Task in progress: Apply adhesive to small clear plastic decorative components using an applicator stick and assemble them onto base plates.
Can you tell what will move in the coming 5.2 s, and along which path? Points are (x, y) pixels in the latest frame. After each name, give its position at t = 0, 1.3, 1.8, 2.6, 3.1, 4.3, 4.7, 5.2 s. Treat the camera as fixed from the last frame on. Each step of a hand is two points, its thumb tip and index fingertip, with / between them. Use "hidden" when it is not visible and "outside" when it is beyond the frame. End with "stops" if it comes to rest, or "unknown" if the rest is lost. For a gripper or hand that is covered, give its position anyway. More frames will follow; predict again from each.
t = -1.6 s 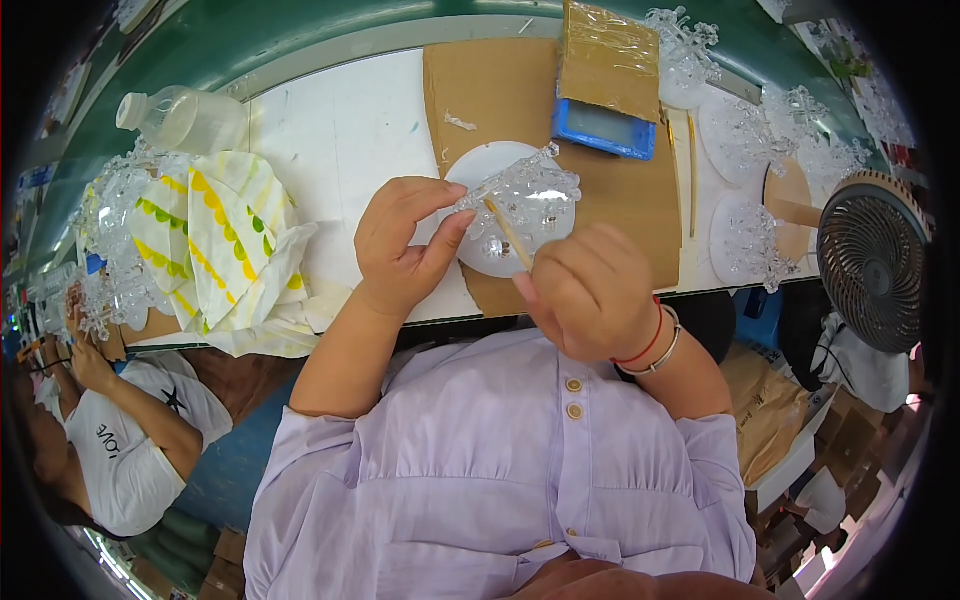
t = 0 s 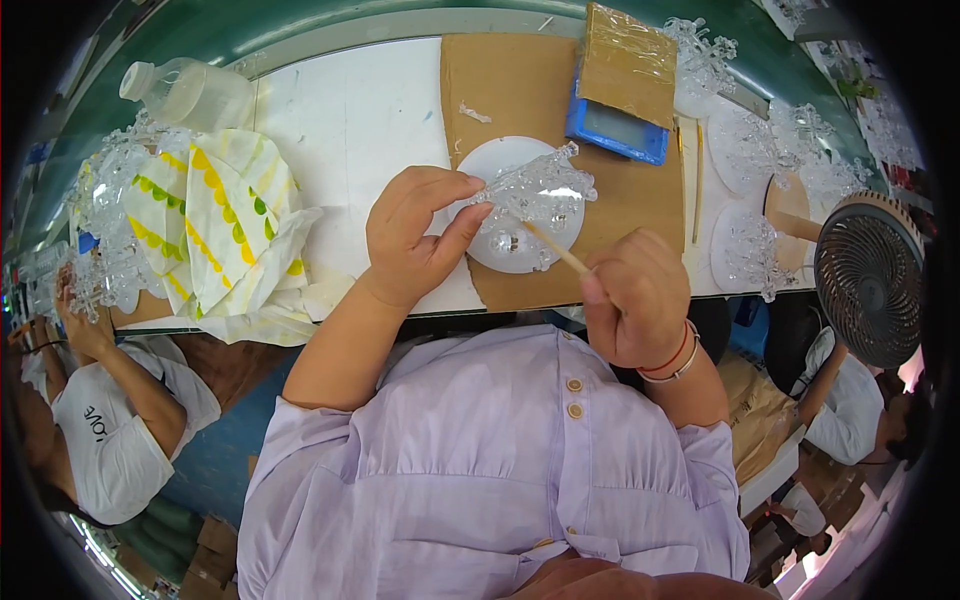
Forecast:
wooden glue brush: (561, 252) (605, 236) (617, 228) (648, 238) (630, 259) (691, 164) (686, 258) (647, 249)
left hand: (479, 202)/(473, 183) (485, 205)/(471, 188) (483, 205)/(469, 188) (478, 208)/(465, 190) (467, 201)/(454, 185) (452, 197)/(440, 176) stops
right hand: (581, 272)/(597, 275) (627, 232)/(634, 238) (638, 229)/(645, 226) (664, 247)/(668, 242) (651, 292)/(660, 289) (712, 172)/(717, 168) (725, 291)/(732, 270) (675, 260)/(683, 255)

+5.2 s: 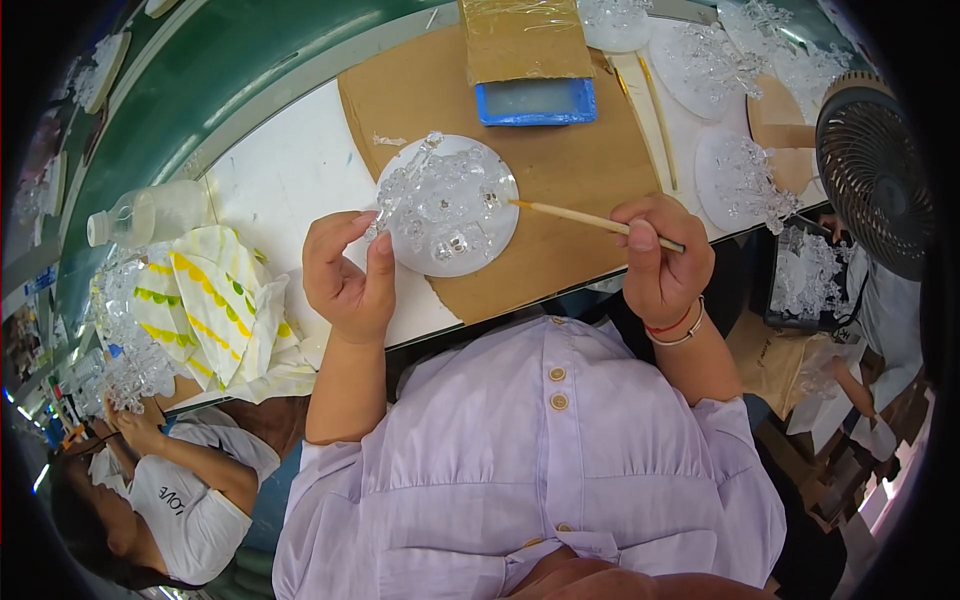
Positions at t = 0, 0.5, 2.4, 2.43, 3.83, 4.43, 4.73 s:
wooden glue brush: (597, 222) (592, 229) (552, 291) (558, 285) (560, 312) (619, 262) (609, 279)
clear ornament on white round base: (447, 204) (447, 205) (448, 213) (449, 212) (478, 227) (490, 234) (490, 230)
left hand: (386, 233)/(363, 219) (388, 231)/(365, 218) (389, 210)/(368, 196) (388, 210)/(367, 197) (417, 272)/(431, 236) (453, 291)/(459, 272) (461, 286)/(465, 270)
right hand: (634, 225)/(642, 215) (626, 226)/(633, 218) (576, 291)/(587, 298) (578, 288)/(589, 295) (594, 315)/(601, 329) (638, 258)/(646, 265) (630, 283)/(639, 291)

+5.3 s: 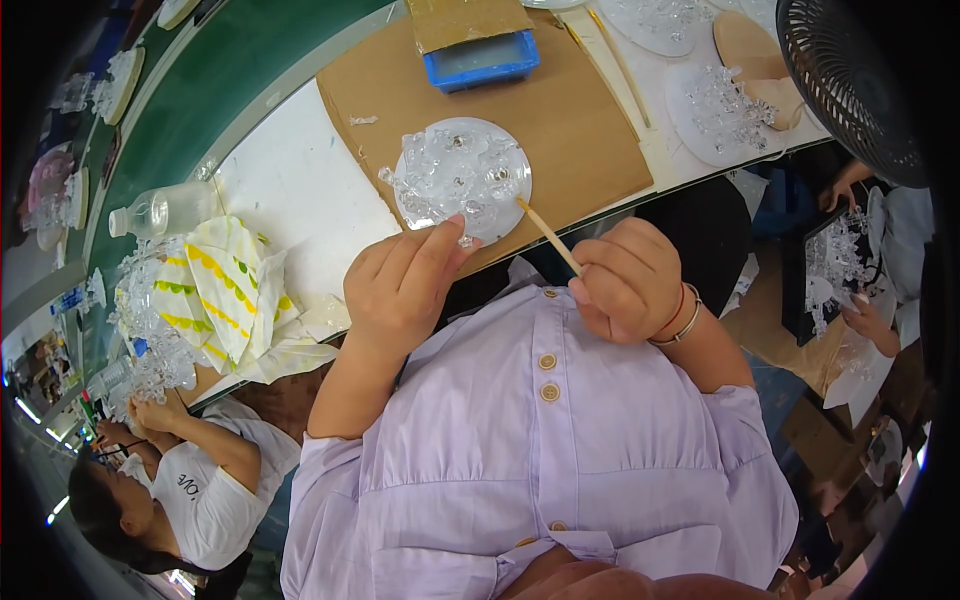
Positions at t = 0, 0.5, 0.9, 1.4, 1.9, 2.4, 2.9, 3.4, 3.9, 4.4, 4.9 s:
wooden glue brush: (552, 240) (566, 232) (545, 229) (580, 236) (573, 206) (588, 54) (582, 47) (559, 169) (553, 158) (561, 193) (577, 152)
clear ornament on white round base: (461, 181) (462, 184) (461, 180) (467, 178) (448, 178) (442, 175) (435, 170) (437, 172) (438, 174) (436, 178) (451, 173)
left hand: (466, 239)/(458, 220) (477, 260)/(467, 226) (455, 244)/(438, 176) (465, 247)/(444, 187) (459, 239)/(426, 199) (464, 225)/(429, 198) (459, 228)/(413, 190) (441, 236)/(394, 205) (422, 232)/(388, 212) (411, 230)/(378, 216) (451, 223)/(420, 221)
right hand: (574, 274)/(590, 276) (598, 249)/(610, 250) (579, 245)/(589, 245) (611, 241)/(615, 242) (601, 208)/(612, 214) (625, 46)/(630, 40) (607, 44)/(618, 38) (588, 170)/(595, 167) (576, 153)/(584, 152) (583, 191)/(591, 191) (598, 150)/(605, 146)

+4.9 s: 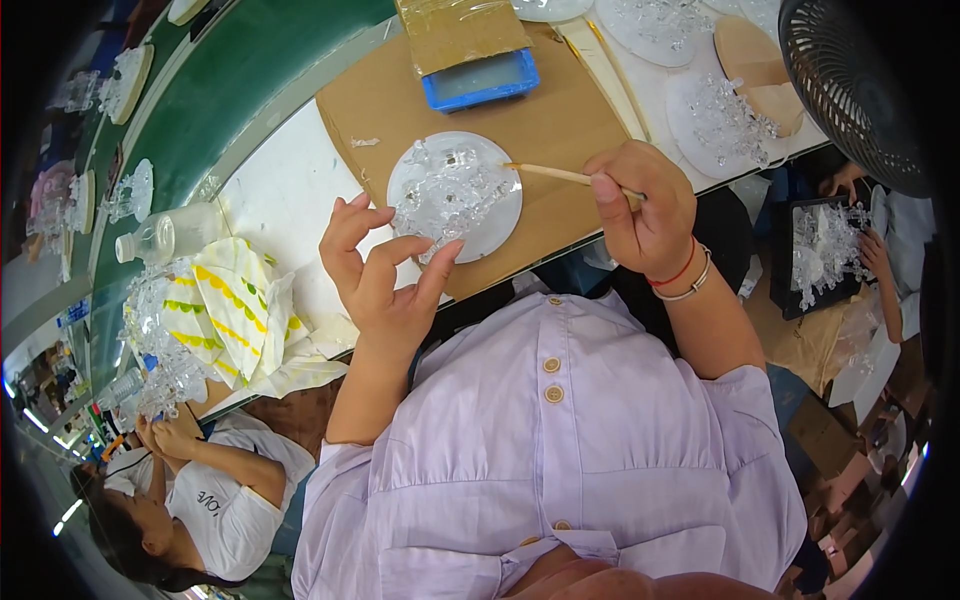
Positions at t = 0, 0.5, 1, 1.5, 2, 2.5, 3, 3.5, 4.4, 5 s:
wooden glue brush: (574, 177) (572, 179) (555, 224) (567, 213) (531, 255) (569, 209) (559, 229) (586, 199) (558, 54) (609, 192)
clear ornament on white round base: (453, 196) (456, 195) (455, 195) (456, 197) (454, 203) (451, 208) (469, 200) (473, 197) stops
left hand: (454, 245)/(424, 245) (433, 257)/(399, 249) (430, 254)/(409, 252) (439, 263)/(396, 211) (434, 268)/(423, 224) (427, 267)/(417, 233) (467, 258)/(455, 235) (463, 255)/(464, 232) (482, 248)/(478, 233) (473, 251)/(469, 234)
right hand: (595, 174)/(601, 171) (588, 175)/(597, 176) (572, 226)/(585, 230) (594, 211)/(604, 216) (565, 265)/(577, 269) (593, 200)/(600, 204) (592, 238)/(599, 244) (610, 196)/(619, 204) (563, 36)/(577, 34) (630, 189)/(639, 186)

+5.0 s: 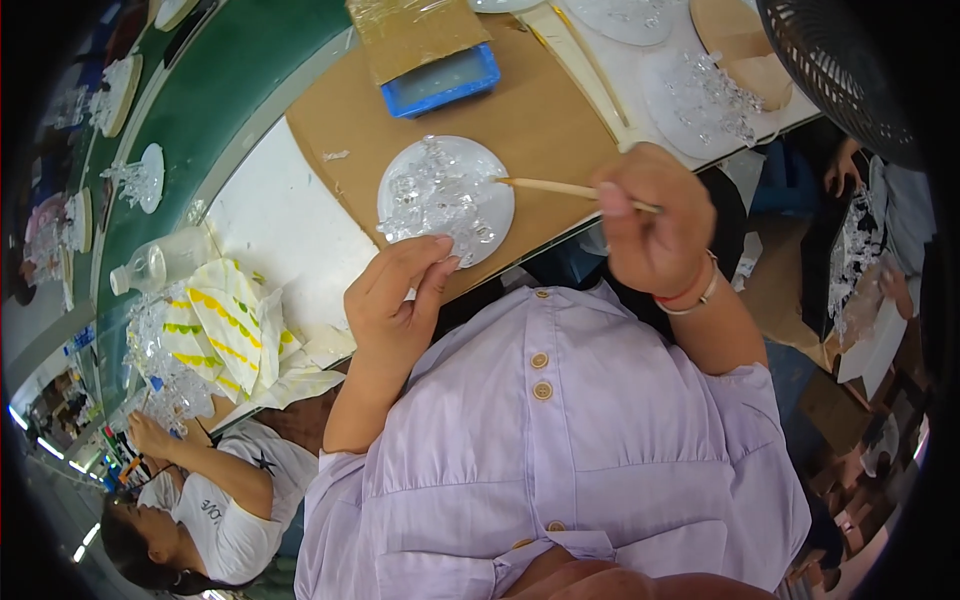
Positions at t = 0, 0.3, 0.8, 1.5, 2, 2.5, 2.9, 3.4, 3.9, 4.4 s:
wooden glue brush: (579, 190) (559, 198) (552, 181) (563, 218) (541, 224) (580, 223) (573, 234) (566, 221) (583, 198) (565, 251)
clear ornament on white round base: (444, 201) (447, 201) (446, 200) (451, 200) (453, 200) (456, 201) (459, 200) (461, 202) (477, 190) (480, 188)
left hand: (450, 259)/(442, 244) (449, 259)/(442, 244) (450, 255)/(443, 240) (457, 248)/(447, 232) (457, 251)/(450, 235) (467, 243)/(461, 231) (474, 238)/(468, 229) (477, 237)/(471, 228) (498, 214)/(493, 201) (500, 213)/(495, 200)
right hand: (602, 185)/(611, 182) (575, 189)/(587, 193) (575, 178)/(587, 179) (581, 221)/(594, 224) (568, 228)/(577, 231) (602, 220)/(611, 222) (599, 232)/(607, 238) (596, 227)/(607, 233) (606, 202)/(618, 208) (591, 265)/(606, 271)

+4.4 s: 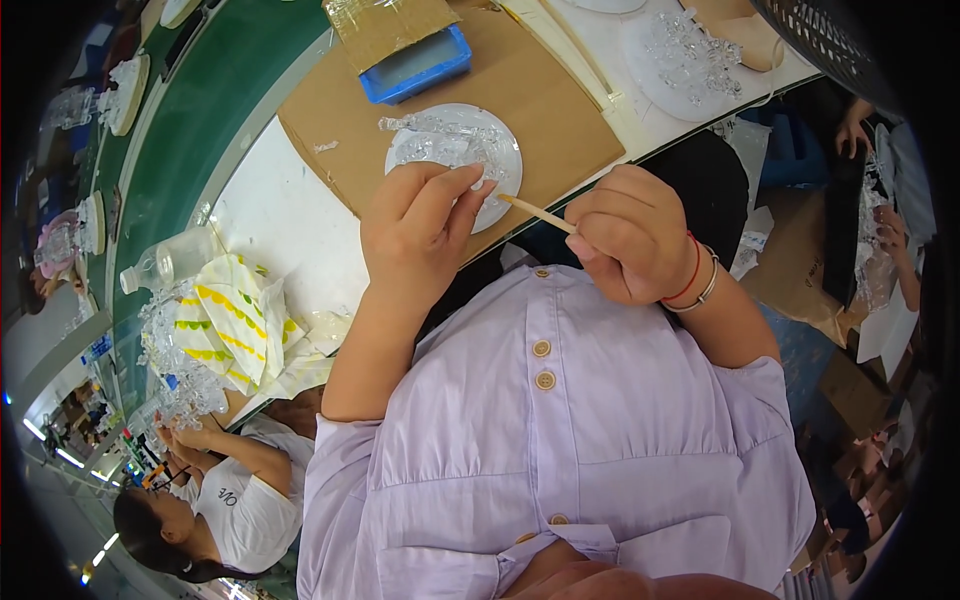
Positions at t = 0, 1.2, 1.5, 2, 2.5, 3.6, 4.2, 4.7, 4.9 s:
wooden glue brush: (543, 214) (708, 184) (691, 139) (677, 160) (691, 160) (468, 42) (459, 40) (477, 29) (502, 23)
clear ornament on white round base: (453, 159) (404, 183) (184, 103) (222, 24) outside stops
clear ornament on white round base: outside outside outside outside outside (340, 207) (375, 199) (386, 192) (382, 196)
left hand: (482, 186)/(474, 172) (363, 205)/(357, 181) (165, 95)/(155, 96) outside/(180, 8) outside (301, 202)/(300, 173) (339, 176)/(322, 168) (354, 168)/(337, 157) (354, 173)/(334, 167)
right hand: (573, 228)/(587, 232) (827, 256)/(811, 220) (805, 238)/(787, 197) (768, 244)/(768, 201) (778, 237)/(776, 200) (492, 32)/(496, 22) (477, 24)/(488, 18) (490, 9)/(507, 4) outside

